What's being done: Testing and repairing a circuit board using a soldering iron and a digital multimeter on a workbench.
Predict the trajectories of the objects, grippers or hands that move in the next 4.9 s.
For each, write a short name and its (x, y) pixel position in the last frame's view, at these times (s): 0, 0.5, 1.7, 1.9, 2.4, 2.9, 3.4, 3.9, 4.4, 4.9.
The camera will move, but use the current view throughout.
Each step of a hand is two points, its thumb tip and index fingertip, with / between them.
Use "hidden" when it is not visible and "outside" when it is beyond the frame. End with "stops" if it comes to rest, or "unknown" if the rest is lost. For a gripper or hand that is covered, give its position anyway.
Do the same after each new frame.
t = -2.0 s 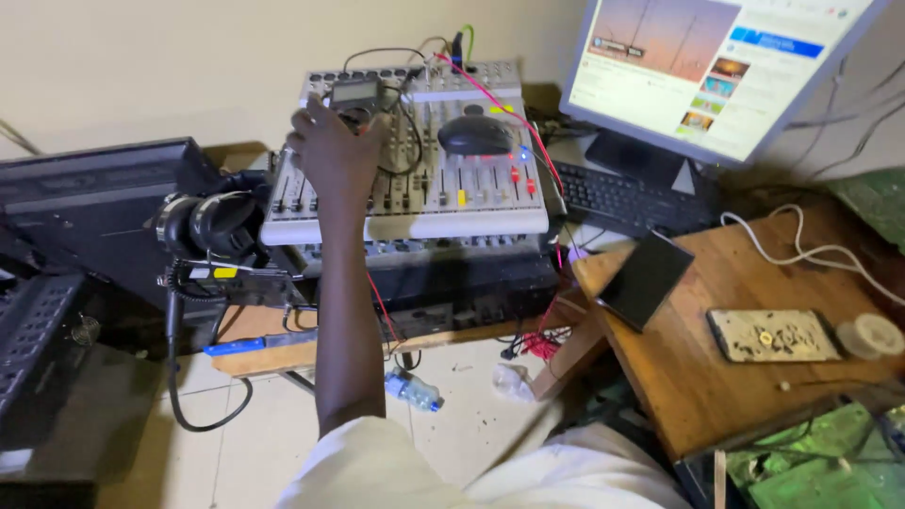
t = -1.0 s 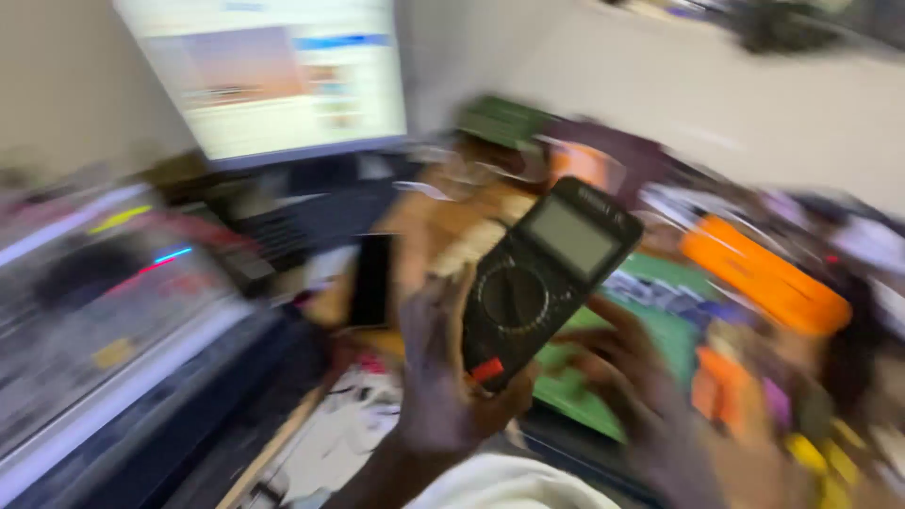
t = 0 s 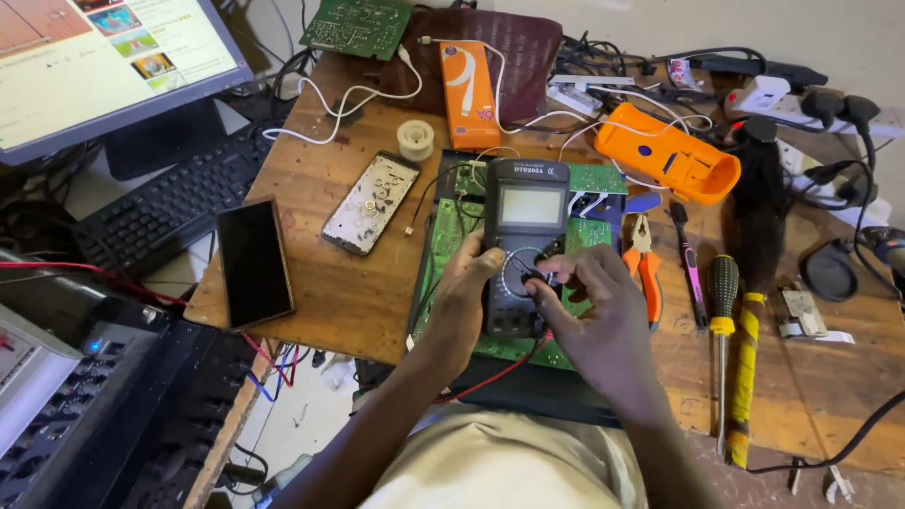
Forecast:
black digital multimeter: (526, 247) (521, 250) (507, 271) (476, 264) (474, 271) (473, 272) (469, 262) stops
red test lead with probe: (488, 380) (488, 380) (488, 380) (446, 387) (555, 418) (611, 300) (648, 222) (631, 275) (640, 288) (598, 310)
black test lead with probe: hidden hidden hidden hidden (563, 410) (608, 330) (653, 250) (637, 265) (641, 263) (695, 251)
left hand: (501, 248)/(513, 232) (495, 261)/(515, 235) (480, 269)/(474, 234) (453, 264)/(443, 228) (455, 276)/(448, 234) (489, 272)/(478, 226) (598, 257)/(602, 238) (597, 214)/(595, 206) (652, 242)/(661, 253) (588, 236)/(600, 227)
right hand: (528, 288)/(542, 267) (569, 254)/(573, 248) (476, 396)/(459, 384) (469, 409)/(439, 388) (550, 364)/(585, 323) unknown

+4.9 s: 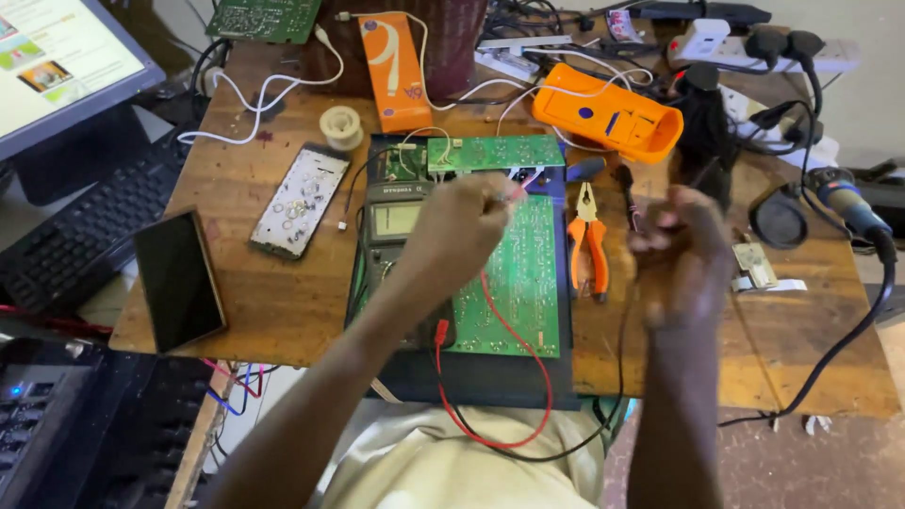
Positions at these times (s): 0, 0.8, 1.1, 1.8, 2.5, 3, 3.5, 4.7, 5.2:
red test lead with probe: (495, 308) (520, 310) stops
black test lead with probe: (632, 219) (612, 170) (587, 156) (586, 153) (575, 156) (565, 155) (559, 148) stops
right hand: (672, 195)/(670, 206) (607, 177)/(612, 179) (579, 168)/(582, 163) (581, 170)/(581, 163) (566, 171)/(568, 153) (564, 155)/(559, 149) (556, 153)/(546, 161) stops

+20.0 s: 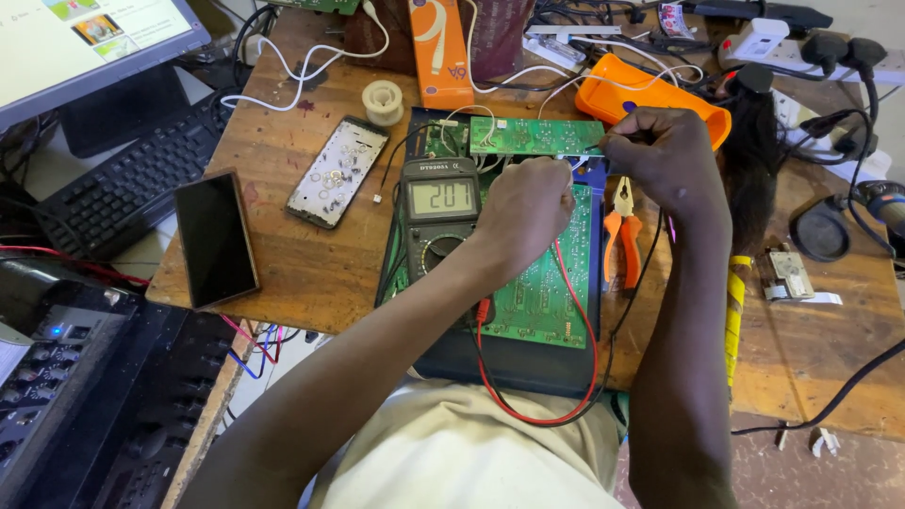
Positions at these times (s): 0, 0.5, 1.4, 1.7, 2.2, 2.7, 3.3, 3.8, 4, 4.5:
black digital multimeter: (443, 233) (443, 233) (443, 233) (443, 233) (443, 233) (443, 233) (428, 249) (308, 245) (291, 258) (343, 264)
red test lead with probe: (570, 293) (573, 293) (570, 295) (563, 296) (560, 298) (482, 272) (483, 258) (470, 265) (523, 245) (573, 263)
black test lead with probe: (612, 139) (613, 137) (614, 139) (615, 138) (616, 138) (576, 260) (521, 285) (497, 265) (581, 250) (655, 257)
left hand: (556, 195)/(554, 207) (561, 193)/(560, 204) (572, 197)/(575, 200) (561, 201)/(571, 197) (560, 199)/(574, 189) (473, 269)/(461, 256) (424, 243)/(383, 197) (274, 241)/(263, 215) (261, 252)/(244, 228) (314, 259)/(307, 231)
right hand: (607, 145)/(601, 143) (610, 146)/(602, 144) (608, 145)/(604, 146) (607, 144)/(604, 145) (611, 143)/(605, 144) (543, 276)/(528, 250) (466, 264)/(465, 256) (488, 253)/(478, 255) (565, 230)/(562, 228) (660, 223)/(652, 219)

